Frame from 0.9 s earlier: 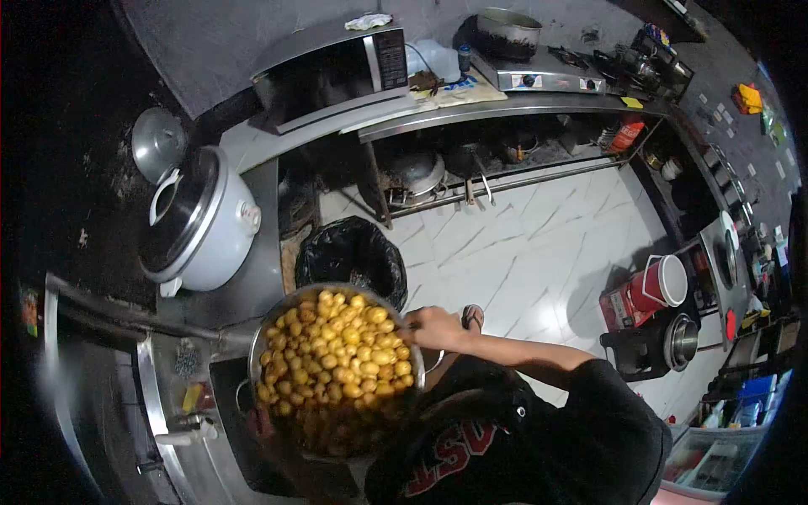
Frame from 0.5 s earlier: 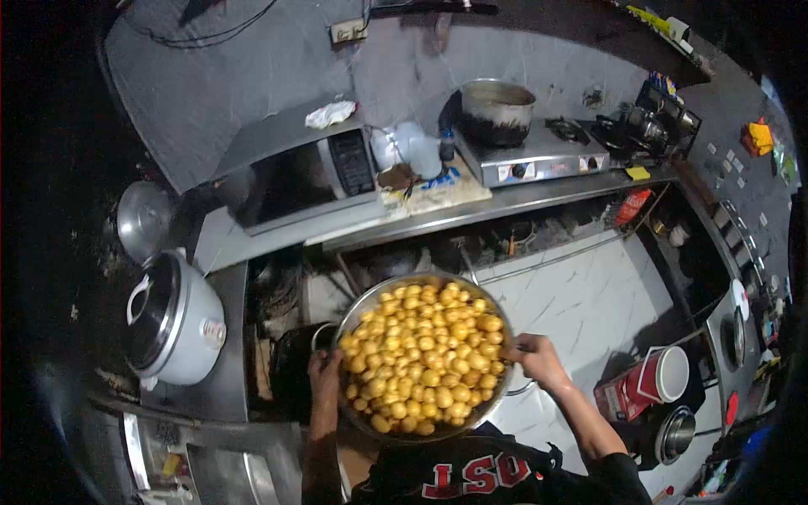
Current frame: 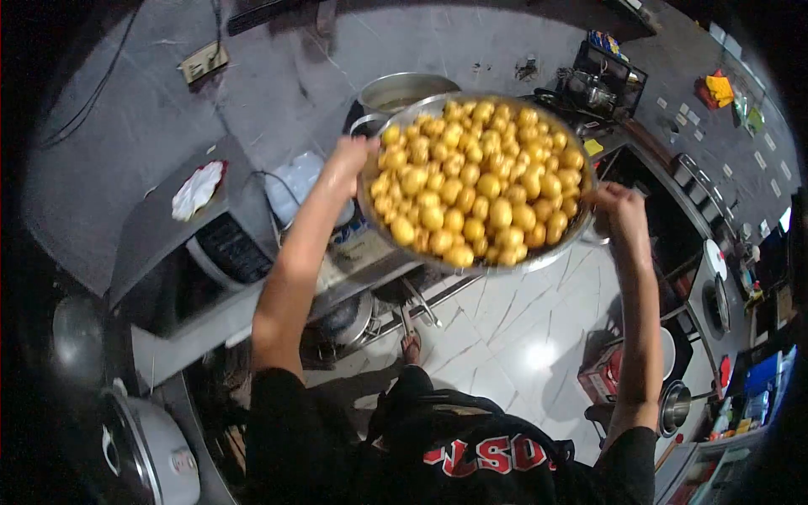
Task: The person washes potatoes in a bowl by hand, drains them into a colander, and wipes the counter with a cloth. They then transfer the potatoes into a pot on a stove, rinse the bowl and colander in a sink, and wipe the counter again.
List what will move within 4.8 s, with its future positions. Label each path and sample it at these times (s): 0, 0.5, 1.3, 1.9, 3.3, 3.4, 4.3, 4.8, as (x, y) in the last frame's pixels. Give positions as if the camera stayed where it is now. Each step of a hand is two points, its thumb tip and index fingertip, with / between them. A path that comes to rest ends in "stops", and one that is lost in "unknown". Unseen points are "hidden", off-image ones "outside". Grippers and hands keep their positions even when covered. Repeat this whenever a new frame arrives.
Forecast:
steel colander: (477, 183) (459, 64) (461, 66) (448, 75) (451, 42) (464, 45) (529, 88) (446, 105)
pile of small yellow potatoes: (477, 183) (461, 69) (460, 73) (444, 89) (411, 108) stops
left hand: (378, 137)/(375, 141) (412, 34)/(416, 45) (427, 35)/(418, 45) (424, 32)/(416, 37) (388, 74)/(391, 70) (398, 100)/(393, 95) (414, 73)/(412, 74) (368, 161)/(366, 157)
right hand: (591, 190)/(591, 196) (500, 61)/(506, 60) (474, 69)/(485, 65) (447, 95)/(463, 87) (477, 74)/(491, 65) (488, 74)/(503, 69) (568, 131)/(576, 147) (525, 144)/(535, 150)

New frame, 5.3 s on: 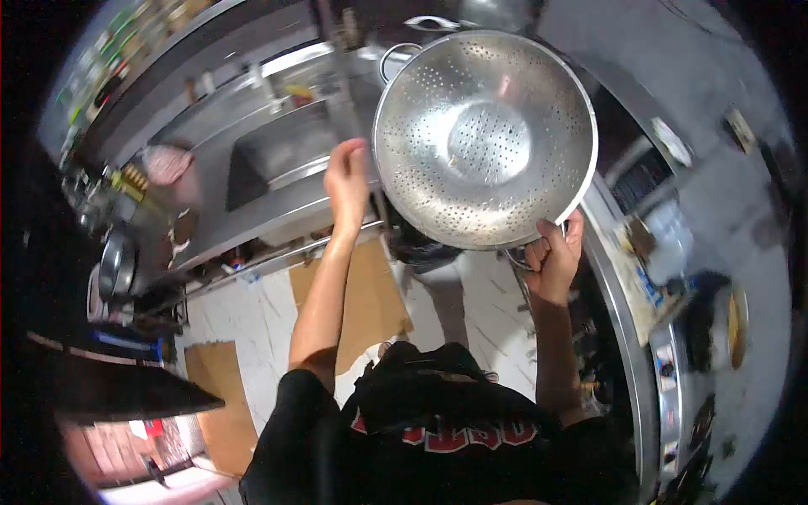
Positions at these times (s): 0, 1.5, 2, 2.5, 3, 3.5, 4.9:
steel colander: (485, 140) (195, 127) (180, 126) (198, 146) (205, 136) (197, 159) (153, 205)
round brown cloth with white edge: (184, 226) (184, 226) (184, 226) (183, 228) (161, 206) (146, 192) hidden
round brown cloth with red edge: (169, 249) (169, 249) (169, 249) (169, 249) (169, 249) (167, 254) (261, 122)
left hand: (371, 149)/(375, 145) (214, 110)/(215, 109) (224, 146)/(224, 143) (200, 220)/(195, 215) (170, 201)/(167, 197) (155, 222)/(154, 221) (261, 121)/(261, 116)
right hand: (546, 220)/(561, 207) (217, 126)/(222, 116) (202, 129)/(200, 119) (219, 139)/(222, 123) (224, 128)/(236, 117) (222, 145)/(222, 147) (262, 183)/(264, 179)

